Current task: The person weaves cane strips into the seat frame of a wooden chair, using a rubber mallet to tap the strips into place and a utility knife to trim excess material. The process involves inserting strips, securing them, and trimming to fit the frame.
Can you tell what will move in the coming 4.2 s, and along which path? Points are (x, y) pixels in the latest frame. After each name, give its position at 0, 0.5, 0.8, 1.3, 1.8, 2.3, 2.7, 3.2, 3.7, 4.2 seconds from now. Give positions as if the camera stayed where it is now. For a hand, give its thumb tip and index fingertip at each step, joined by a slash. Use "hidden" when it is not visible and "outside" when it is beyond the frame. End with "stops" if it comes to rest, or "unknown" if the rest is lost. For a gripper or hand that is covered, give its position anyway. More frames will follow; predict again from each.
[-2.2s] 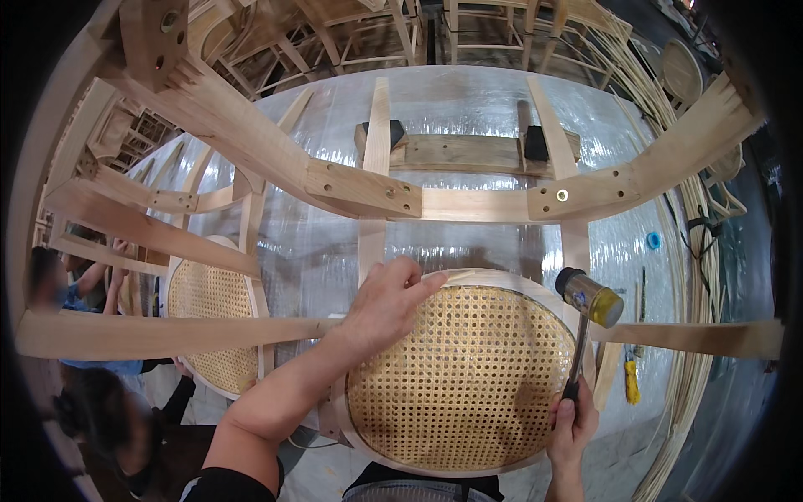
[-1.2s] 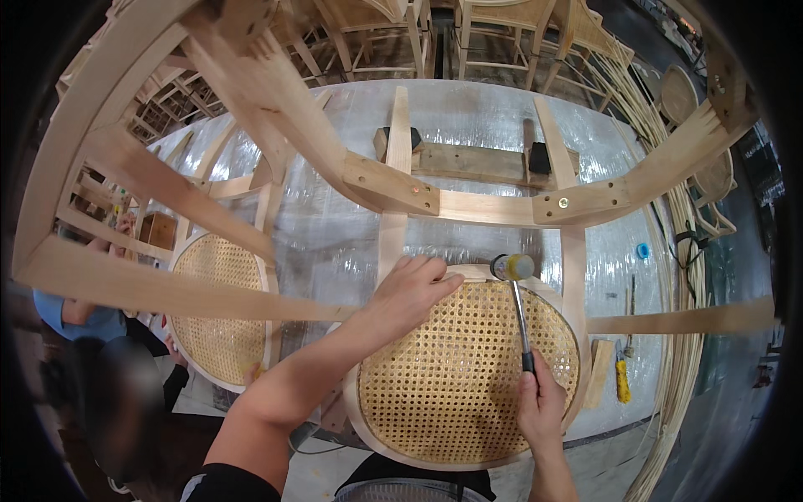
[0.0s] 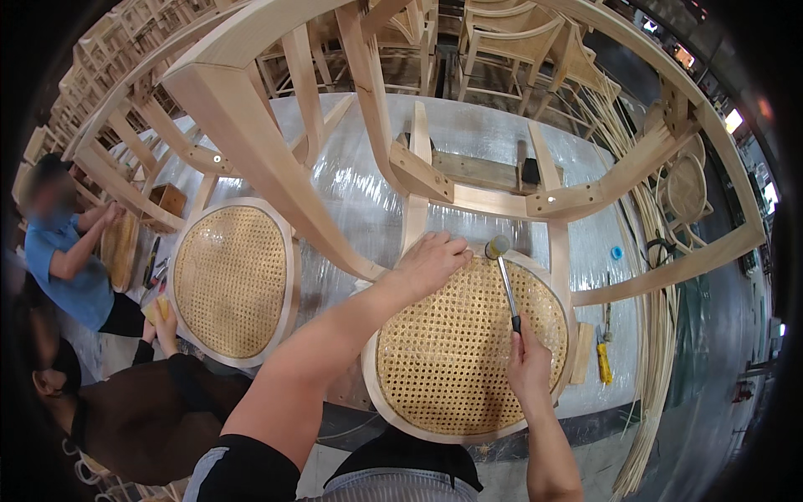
rubber mallet with yellow and black head: (507, 284) (534, 271) (531, 268) (506, 290) (508, 286) (504, 291) (503, 287) (491, 278) stops
long thin cane strip: (469, 255) (473, 257) (473, 258) (475, 259) (458, 258) (461, 258) (460, 257) (449, 258) (307, 432) (330, 422)
left hand: (453, 268)/(469, 260) (447, 270)/(468, 256) (449, 273)/(467, 256) (454, 272)/(471, 256) (424, 277)/(454, 256) (431, 274)/(459, 253) (430, 272)/(458, 252) (422, 270)/(451, 249) (411, 289)/(430, 255) (418, 283)/(434, 250)
right hand: (516, 338)/(522, 316) (528, 336)/(539, 309) (526, 336)/(536, 311) (519, 338)/(527, 313) (516, 335)/(521, 313) (517, 338)/(524, 312) (513, 337)/(518, 311) (505, 328)/(509, 303) stops

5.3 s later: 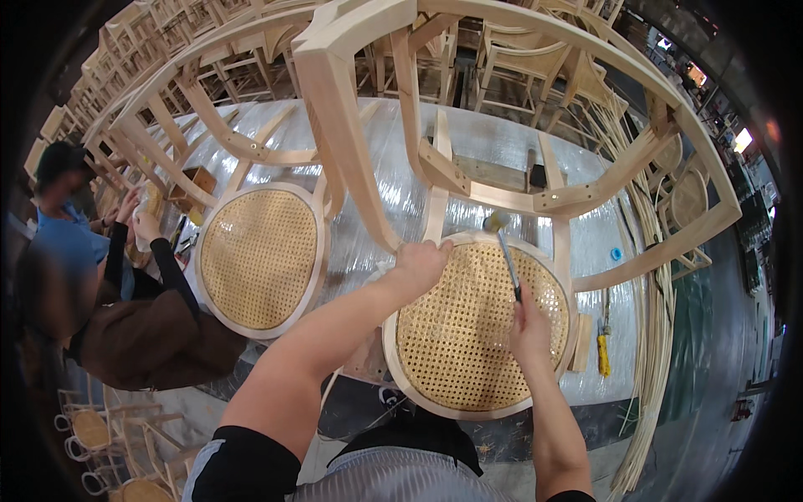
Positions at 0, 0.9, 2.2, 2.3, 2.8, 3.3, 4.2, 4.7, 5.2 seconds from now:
rubber mallet with yellow and black head: (508, 257) (516, 267) (551, 222) (528, 247) (504, 247) (547, 232) (517, 229) (491, 258) (505, 232)
long thin cane strip: (330, 388) (333, 381) (442, 248) (456, 240) (445, 244) (450, 244) (447, 249) (450, 246) (433, 255)
left hand: (432, 259)/(447, 236) (441, 261)/(456, 238) (426, 268)/(438, 243) (439, 260)/(452, 237) (427, 263)/(442, 241) (433, 264)/(448, 241) (431, 266)/(444, 242) (435, 264)/(449, 240) (418, 278)/(432, 252)
right hand: (516, 311)/(520, 285) (528, 312)/(531, 285) (542, 288)/(552, 256) (534, 297)/(537, 268) (528, 296)/(526, 266) (552, 285)/(560, 256) (533, 285)/(534, 253) (514, 300)/(510, 272) (512, 299)/(517, 270)

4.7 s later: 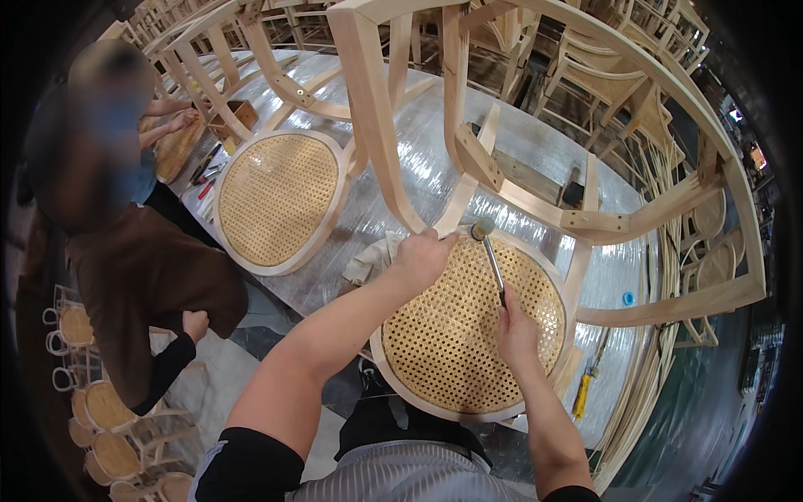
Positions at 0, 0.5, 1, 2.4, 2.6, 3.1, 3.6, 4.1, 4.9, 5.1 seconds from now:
rubber mallet with yellow and black head: (492, 261) (511, 238) (513, 253) (529, 247) (523, 264) (516, 260) (516, 247) (467, 263) (469, 252) (500, 251)
long thin cane strip: (455, 237) (435, 242) (440, 239) (437, 240) (446, 240) (430, 244) (420, 254) (417, 255) (405, 265) (409, 266)
left hand: (435, 251)/(456, 232) (415, 260)/(436, 238) (421, 256)/(437, 236) (415, 260)/(437, 238) (423, 257)/(446, 235) (406, 267)/(432, 241) (403, 278)/(420, 248) (401, 278)/(418, 247) (391, 300)/(404, 263) (395, 299)/(408, 263)
right hand: (503, 309)/(507, 280) (499, 306)/(513, 279) (490, 309)/(502, 280) (527, 307)/(538, 279) (532, 314)/(540, 288) (520, 311)/(528, 283) (497, 312)/(513, 284) (477, 319)/(481, 291) (480, 313)/(486, 282) (484, 315)/(493, 285)

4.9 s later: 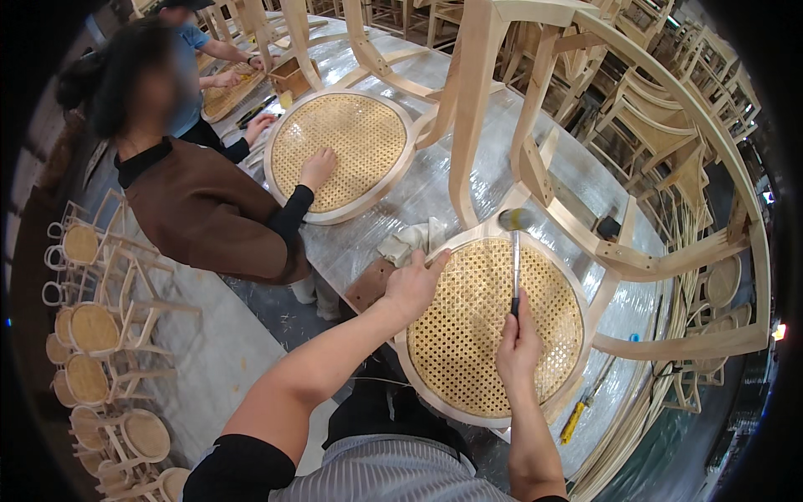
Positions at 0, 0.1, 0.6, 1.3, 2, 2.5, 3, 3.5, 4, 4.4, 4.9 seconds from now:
rubber mallet with yellow and black head: (516, 255) (545, 262) (493, 267) (492, 265) (522, 255) (480, 279) (485, 270) (520, 267) (469, 293) (626, 345) (660, 342)
long thin cane strip: (448, 254) (452, 256) (446, 254) (435, 270) (434, 270) (439, 271) (433, 279) (432, 278) (430, 284) (364, 353) (404, 278)
left hand: (425, 284)/(447, 251) (430, 284)/(451, 252) (426, 282)/(448, 250) (417, 305)/(436, 269) (418, 299)/(433, 266) (420, 298)/(436, 263) (417, 312)/(428, 274) (421, 311)/(431, 274) (416, 307)/(429, 274) (406, 292)/(419, 271) (409, 280)/(418, 269)
right hand: (511, 316)/(524, 288) (514, 319)/(531, 291) (506, 321)/(517, 292) (497, 321)/(506, 292) (508, 321)/(523, 292) (488, 329)/(496, 301) (492, 326)/(504, 297) (495, 331)/(511, 304) (472, 346)/(484, 322) (592, 360)/(598, 362) (624, 333)/(630, 328)

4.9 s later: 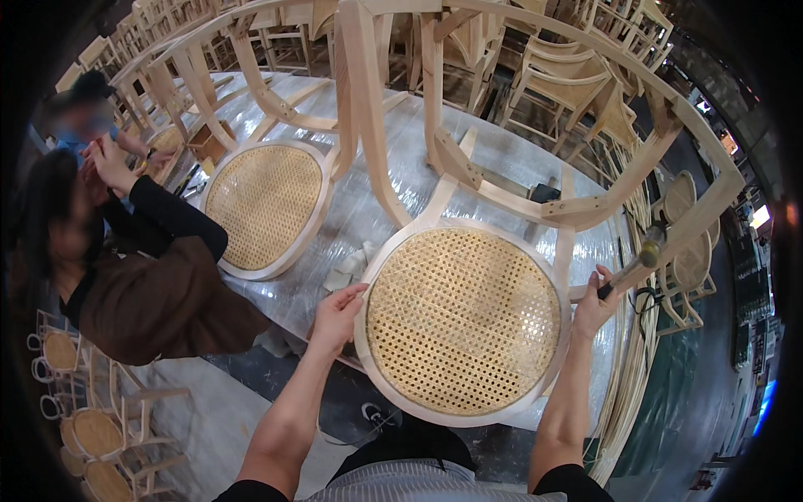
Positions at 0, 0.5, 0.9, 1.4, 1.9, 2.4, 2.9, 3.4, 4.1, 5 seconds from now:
rubber mallet with yellow and black head: (631, 266) (630, 274) (627, 282) (620, 286) (540, 302) (433, 273) (421, 274) (443, 276) (417, 279) (411, 289)
long thin cane strip: (356, 297) (355, 306) (352, 306) (359, 313) (364, 317) (368, 319) (362, 404) (360, 411) (361, 344) (372, 439)
left hand: (361, 298)/(367, 286) (358, 309)/(362, 295) (353, 312)/(358, 296) (358, 317)/(361, 302) (369, 332)/(367, 306) (376, 343)/(373, 305) (375, 346)/(369, 304) (378, 346)/(371, 303) (381, 369)/(365, 333) (383, 367)/(366, 332)
right hand: (592, 273)/(596, 266) (592, 277)/(604, 268) (588, 280)/(600, 272) (584, 284)/(591, 274) (521, 344)/(523, 336) (448, 318)/(446, 315) (449, 307)/(448, 305) (452, 313)/(449, 305) (451, 319)/(446, 306) (447, 316)/(437, 298)

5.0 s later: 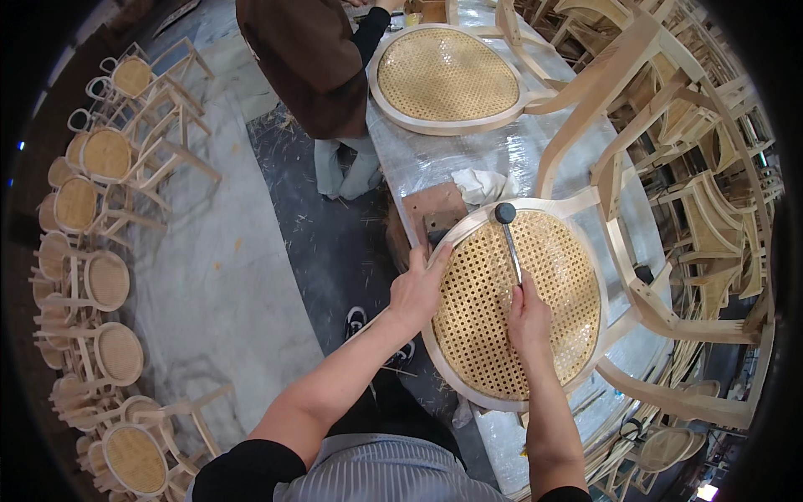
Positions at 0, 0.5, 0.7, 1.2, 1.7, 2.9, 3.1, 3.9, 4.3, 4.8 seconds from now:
rubber mallet with yellow and black head: (511, 245) (525, 247) (506, 256) (527, 261) (502, 254) (548, 232) (551, 245) (552, 241) (538, 245) (487, 276)
long thin cane strip: (364, 331) (437, 266) (445, 266) (441, 266) (440, 266) (441, 264) (444, 264) (445, 265) (428, 295) (378, 407)
left hand: (431, 282)/(447, 243) (430, 296)/(443, 250) (432, 296)/(446, 250) (434, 294)/(449, 249) (433, 294)/(449, 251) (431, 294)/(447, 254) (431, 295)/(448, 257) (433, 294)/(450, 256) (412, 331)/(425, 289) (431, 331)/(431, 286)
right hand: (518, 290)/(522, 271) (521, 296)/(526, 273) (513, 300)/(518, 278) (519, 303)/(524, 276) (520, 304)/(522, 278) (550, 283)/(559, 259) (553, 288)/(562, 265) (544, 288)/(552, 262) (538, 286)/(546, 262) (496, 321)/(506, 295)

